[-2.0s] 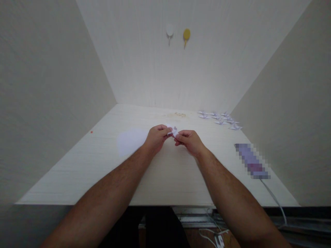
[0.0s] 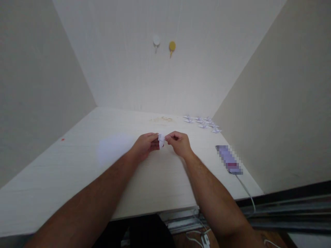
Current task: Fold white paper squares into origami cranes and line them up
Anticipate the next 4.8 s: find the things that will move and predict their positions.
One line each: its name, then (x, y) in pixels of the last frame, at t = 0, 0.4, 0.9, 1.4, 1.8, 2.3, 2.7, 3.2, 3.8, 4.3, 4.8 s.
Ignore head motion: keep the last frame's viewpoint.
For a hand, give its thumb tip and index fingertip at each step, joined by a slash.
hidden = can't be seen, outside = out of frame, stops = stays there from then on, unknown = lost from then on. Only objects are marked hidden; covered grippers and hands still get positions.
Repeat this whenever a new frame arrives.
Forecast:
white origami crane: (161, 140) (178, 130) (206, 131) (206, 130) (206, 131) (206, 130) (206, 130) (206, 133) stops
white paper square: (114, 149) (114, 149) (114, 149) (114, 149) (114, 149) (114, 149) (114, 149) (114, 149) (114, 149) (116, 146) (122, 143)
left hand: (161, 136)/(161, 138) (164, 140)/(162, 143) (165, 142)/(163, 146) (164, 142)/(163, 146) (164, 143)/(163, 146) (165, 143)/(163, 146) (164, 143)/(163, 146) (165, 145)/(164, 148) (126, 149)/(113, 140) (124, 152)/(112, 132) (123, 141)/(108, 124)
right hand: (166, 138)/(166, 140) (184, 128)/(183, 130) (213, 131)/(212, 133) (211, 131)/(210, 132) (210, 131)/(211, 132) (209, 132)/(209, 133) (210, 130)/(211, 132) (175, 135)/(175, 141) (174, 135)/(174, 142) (173, 137)/(173, 143) (172, 137)/(173, 143)

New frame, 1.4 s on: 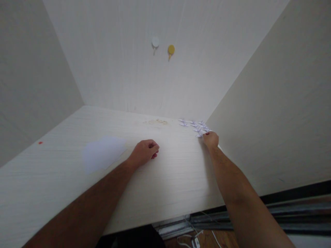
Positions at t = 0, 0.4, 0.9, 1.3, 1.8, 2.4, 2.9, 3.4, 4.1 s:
white paper square: (103, 152) (103, 152) (103, 152) (103, 152) (103, 152) (103, 152) (106, 151) (113, 147) (160, 141)
left hand: (160, 147)/(158, 151) (159, 147)/(157, 151) (160, 147)/(158, 151) (159, 147)/(158, 151) (159, 150)/(159, 153) (117, 154)/(102, 143) (115, 157)/(102, 135) (114, 146)/(98, 126) (155, 140)/(149, 141)
right hand: (205, 136)/(205, 136) (204, 135)/(205, 136) (203, 136)/(204, 137) (204, 134)/(206, 136) (170, 139)/(170, 145) (170, 140)/(170, 146) (168, 142)/(168, 147) (168, 142)/(168, 148) (167, 141)/(169, 143)

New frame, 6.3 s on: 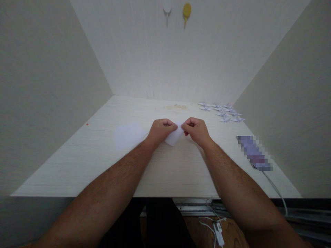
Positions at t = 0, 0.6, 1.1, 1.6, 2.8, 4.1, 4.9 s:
white paper square: (175, 134) (175, 135) (174, 134) (176, 130) (173, 126) (176, 130) (175, 129)
left hand: (178, 127)/(175, 129) (177, 127)/(175, 129) (176, 126)/(174, 128) (176, 122)/(173, 126) (171, 119)/(169, 122) (175, 122)/(174, 125) (173, 120)/(172, 122)
right hand: (182, 126)/(185, 129) (181, 126)/(184, 129) (180, 124)/(184, 128) (181, 120)/(185, 126) (174, 128)/(179, 133) (186, 119)/(185, 124) (177, 126)/(181, 127)

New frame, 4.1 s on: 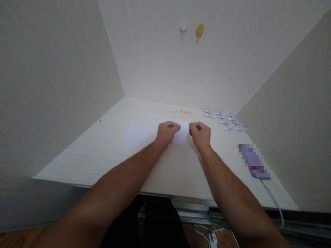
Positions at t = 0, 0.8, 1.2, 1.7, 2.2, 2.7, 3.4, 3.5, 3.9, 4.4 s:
white paper square: (181, 133) (180, 132) (179, 129) (172, 125) (172, 125) (176, 130) (178, 132) (178, 132) (179, 133) (180, 134)
left hand: (181, 126)/(179, 129) (179, 124)/(177, 126) (177, 122)/(176, 125) (169, 119)/(168, 122) (172, 119)/(173, 123) (177, 124)/(175, 123) (178, 127)/(176, 126) (178, 128)/(178, 126) (180, 127)/(179, 128) (180, 129)/(179, 129)
right hand: (191, 123)/(190, 128) (182, 129)/(186, 131) (181, 128)/(182, 135) (181, 135)/(179, 125) (182, 133)/(179, 132) (182, 134)/(178, 131) (181, 132)/(183, 135) (183, 131)/(184, 134) stops

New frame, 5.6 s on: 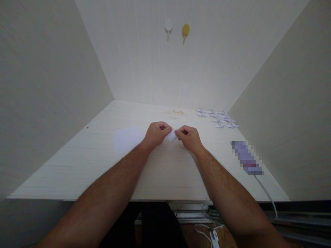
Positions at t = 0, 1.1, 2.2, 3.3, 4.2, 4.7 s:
left hand: (172, 129)/(171, 131) (170, 124)/(169, 126) (167, 124)/(167, 125) (170, 125)/(170, 129) (176, 131)/(174, 132) (171, 128)/(170, 130)
right hand: (176, 131)/(178, 136) (174, 128)/(176, 129) (172, 132)/(175, 136) (176, 128)/(179, 133) (179, 129)/(181, 135) (176, 132)/(178, 137)

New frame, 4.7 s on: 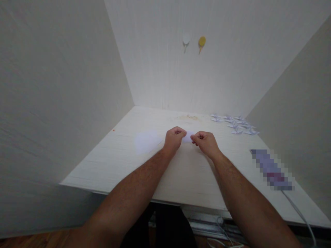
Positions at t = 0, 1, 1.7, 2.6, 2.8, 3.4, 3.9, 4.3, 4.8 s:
left hand: (187, 132)/(186, 134) (190, 134)/(189, 135) (185, 132)/(184, 131) (187, 135)/(186, 132) (187, 134)/(187, 131) (192, 135)/(191, 132) (190, 137)/(191, 138) (188, 138)/(189, 140) (189, 138)/(188, 141)
right hand: (193, 136)/(194, 142) (194, 139)/(196, 143) (193, 137)/(194, 134) (195, 134)/(195, 129) (196, 134)/(195, 127) (200, 131)/(199, 133) (197, 134)/(197, 136) (196, 136)/(197, 138) (195, 137)/(193, 137)

